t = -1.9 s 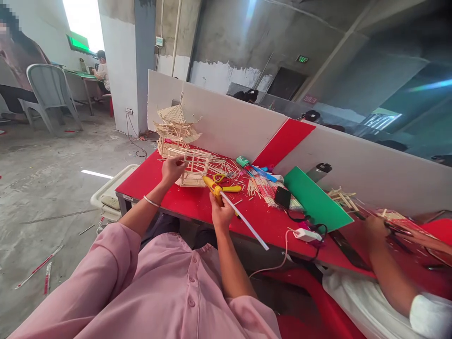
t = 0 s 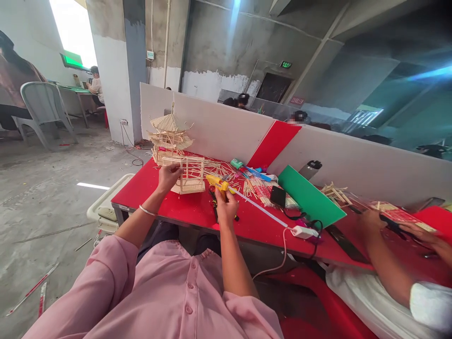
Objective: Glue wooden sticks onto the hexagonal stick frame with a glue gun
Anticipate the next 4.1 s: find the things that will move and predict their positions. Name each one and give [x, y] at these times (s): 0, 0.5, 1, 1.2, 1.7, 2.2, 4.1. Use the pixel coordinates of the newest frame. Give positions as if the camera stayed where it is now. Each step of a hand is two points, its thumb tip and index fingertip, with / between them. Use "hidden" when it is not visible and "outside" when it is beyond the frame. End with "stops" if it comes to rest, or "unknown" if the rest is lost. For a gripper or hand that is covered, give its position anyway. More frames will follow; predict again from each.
yellow hot glue gun: [219, 184] [215, 188] [205, 189] [201, 192] [212, 190] [194, 198] [217, 188]
left hand: [184, 168]/[183, 167] [183, 166]/[181, 165] [183, 164]/[181, 164] [183, 164]/[180, 164] [183, 164]/[180, 163] [182, 163]/[180, 163] [137, 237]/[140, 237]
right hand: [217, 189]/[220, 187] [215, 193]/[217, 190] [203, 194]/[204, 190] [201, 197]/[204, 192] [210, 196]/[213, 192] [194, 204]/[196, 198] [217, 192]/[216, 191]

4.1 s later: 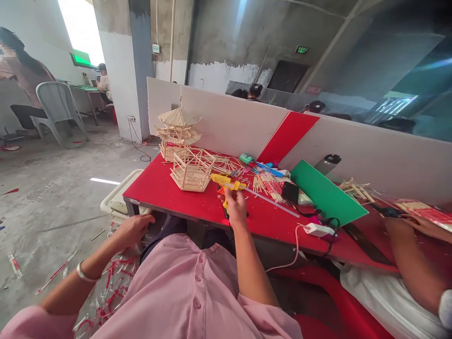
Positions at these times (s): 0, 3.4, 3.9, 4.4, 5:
yellow hot glue gun: [226, 184] hidden hidden [207, 182] [198, 183]
left hand: [148, 230]/[151, 231] [189, 188]/[190, 183] [189, 188]/[190, 183] [189, 188]/[190, 183] [192, 190]/[193, 186]

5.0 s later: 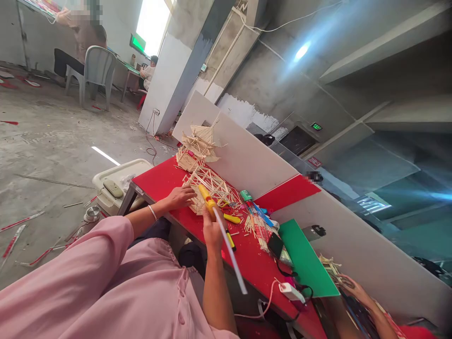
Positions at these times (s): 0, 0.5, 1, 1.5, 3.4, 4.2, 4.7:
yellow hot glue gun: [208, 199] [221, 183] [228, 179] [237, 180] [240, 175] [245, 189] [227, 172]
left hand: [195, 201]/[196, 198] [194, 203]/[196, 200] [195, 203]/[196, 199] [195, 205]/[195, 201] [194, 202]/[196, 199] [195, 194]/[193, 188] [195, 195]/[193, 190]
right hand: [206, 206]/[210, 201] [219, 187]/[223, 184] [226, 184]/[230, 183] [237, 182]/[235, 186] [244, 179]/[248, 178] [249, 197]/[244, 193] [232, 177]/[232, 176]

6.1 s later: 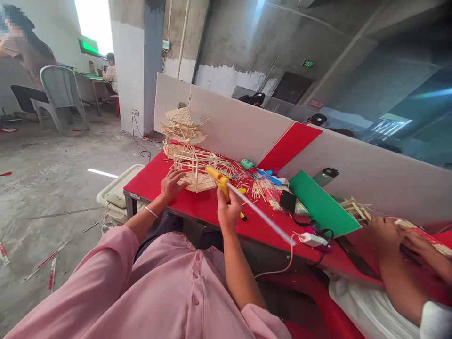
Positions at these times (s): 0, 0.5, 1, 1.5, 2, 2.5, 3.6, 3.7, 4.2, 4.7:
yellow hot glue gun: [220, 180] [226, 183] [223, 179] [224, 180] [213, 186] [202, 195] [206, 188] [208, 188] [210, 193] [207, 195]
right hand: [219, 189]/[223, 182] [228, 192]/[229, 187] [226, 187]/[227, 183] [227, 188]/[229, 182] [215, 194]/[218, 185] [208, 204]/[209, 195] [210, 197]/[213, 189] [213, 198]/[215, 189] [213, 202]/[216, 192] [212, 204]/[214, 195]

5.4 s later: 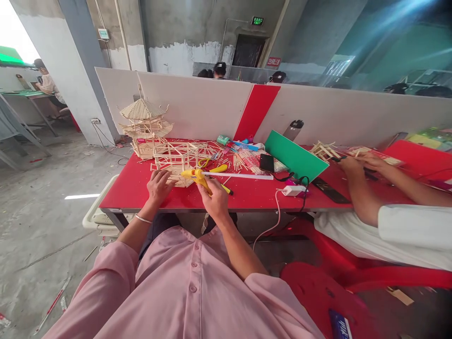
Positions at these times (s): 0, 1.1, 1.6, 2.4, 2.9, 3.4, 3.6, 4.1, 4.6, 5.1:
yellow hot glue gun: [196, 175] [198, 176] [202, 175] [200, 174] [199, 174] [200, 174] [199, 174] [200, 176] [208, 171] [208, 168]
right hand: [200, 183]/[200, 174] [200, 185]/[201, 176] [204, 183]/[206, 175] [203, 185]/[204, 176] [202, 184]/[203, 176] [203, 184]/[204, 175] [202, 185]/[203, 176] [203, 186]/[204, 176] [209, 181]/[212, 173] [209, 176]/[212, 170]

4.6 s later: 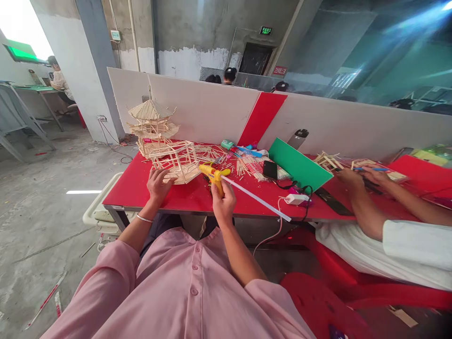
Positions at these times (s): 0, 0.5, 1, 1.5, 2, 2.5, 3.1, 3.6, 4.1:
yellow hot glue gun: [213, 174] [213, 171] [213, 171] [213, 171] [213, 171] [214, 170] [214, 172] [206, 176] [199, 179]
right hand: [214, 184]/[217, 176] [214, 180]/[217, 174] [214, 180]/[217, 173] [213, 180]/[217, 173] [214, 180]/[217, 173] [215, 180]/[218, 173] [215, 181]/[219, 174] [207, 183]/[210, 176] [201, 184]/[204, 178]

